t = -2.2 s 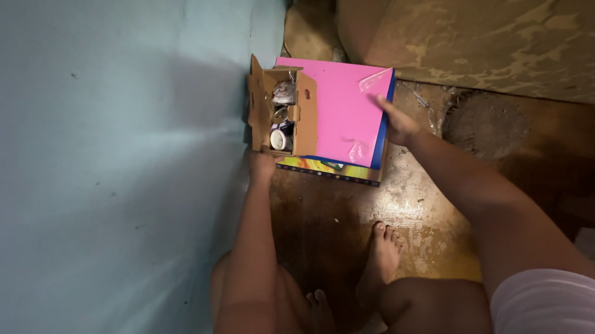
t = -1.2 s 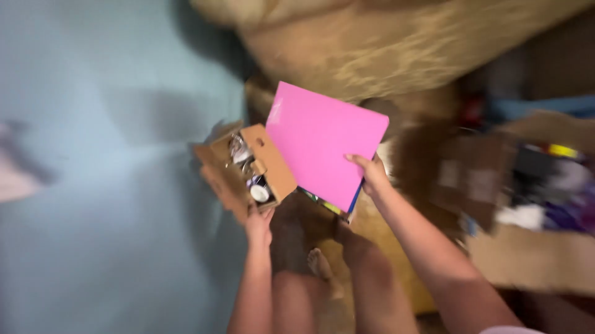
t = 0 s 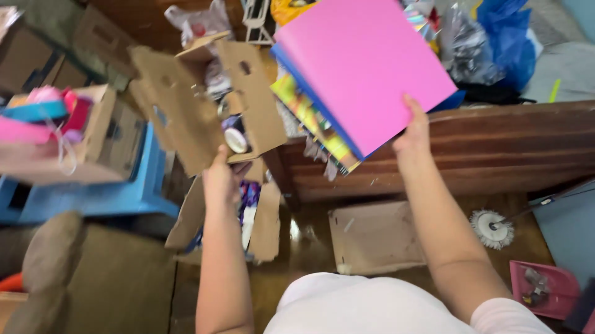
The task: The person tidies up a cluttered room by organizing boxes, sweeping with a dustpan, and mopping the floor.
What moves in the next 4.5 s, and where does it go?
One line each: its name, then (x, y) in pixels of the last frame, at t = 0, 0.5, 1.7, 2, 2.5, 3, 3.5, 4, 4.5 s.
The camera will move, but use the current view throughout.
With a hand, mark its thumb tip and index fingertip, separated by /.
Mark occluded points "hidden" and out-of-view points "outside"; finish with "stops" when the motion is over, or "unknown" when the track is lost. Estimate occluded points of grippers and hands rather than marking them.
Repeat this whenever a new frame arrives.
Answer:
small open cardboard box of items: (212, 104) (327, 39) (358, 55) (358, 55) hidden hidden hidden hidden hidden
stack of folders with pink cover: (363, 74) (440, 60) (441, 81) hidden hidden hidden hidden hidden hidden
left hand: (222, 147)/(234, 145) (316, 59)/(319, 64) (316, 103)/(317, 106) (293, 166)/(281, 148) (217, 275)/(203, 269) outside outside outside outside
right hand: (407, 95)/(399, 88) (448, 91)/(442, 88) (356, 100)/(364, 86) (300, 135)/(298, 119) (204, 238)/(193, 230) (148, 322)/(143, 309) (151, 315)/(152, 308) (181, 330)/(180, 323) outside

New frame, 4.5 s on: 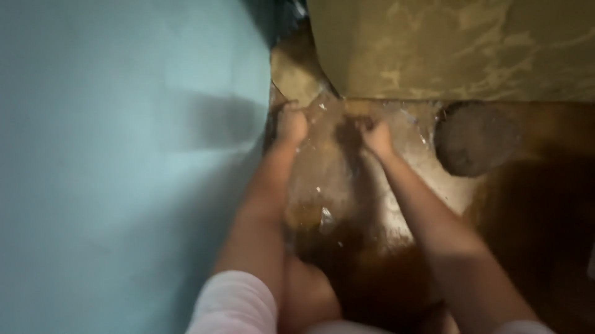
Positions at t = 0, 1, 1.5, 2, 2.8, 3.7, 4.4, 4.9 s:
torn flat cardboard piece: (296, 72) (328, 115) (402, 160) (400, 161) (398, 162) (416, 135) (491, 138) hidden
round dark stone: (476, 139) (476, 139) (476, 139) (476, 139) (494, 166) (523, 252) stops
small scissors: (409, 117) (409, 117) (409, 117) (409, 117) hidden (475, 130) (556, 191) hidden
left hand: (300, 116)/(298, 112) (356, 163)/(356, 148) (360, 142)/(351, 121) (368, 151)/(363, 148) (375, 156)/(374, 151) (390, 140)/(396, 132) (464, 150)/(544, 105) unknown
right hand: (359, 126)/(359, 122) (367, 126)/(370, 117) (440, 144)/(458, 133) (433, 141)/(439, 128) (497, 144)/(506, 149) (467, 134)/(459, 119) (549, 174)/(537, 157) unknown

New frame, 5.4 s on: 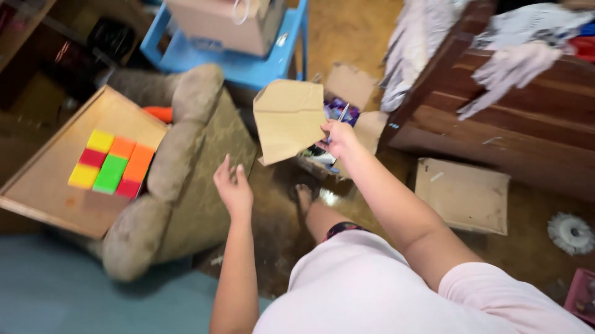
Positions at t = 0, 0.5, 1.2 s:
torn flat cardboard piece: (289, 119) (340, 115) (536, 27)
small scissors: (337, 123) (388, 127) (586, 59)
left hand: (240, 168)/(227, 155) (292, 144)/(286, 132) (432, 52)/(430, 37)
right hand: (323, 125)/(318, 116) (372, 126)/(372, 118) (562, 54)/(558, 44)

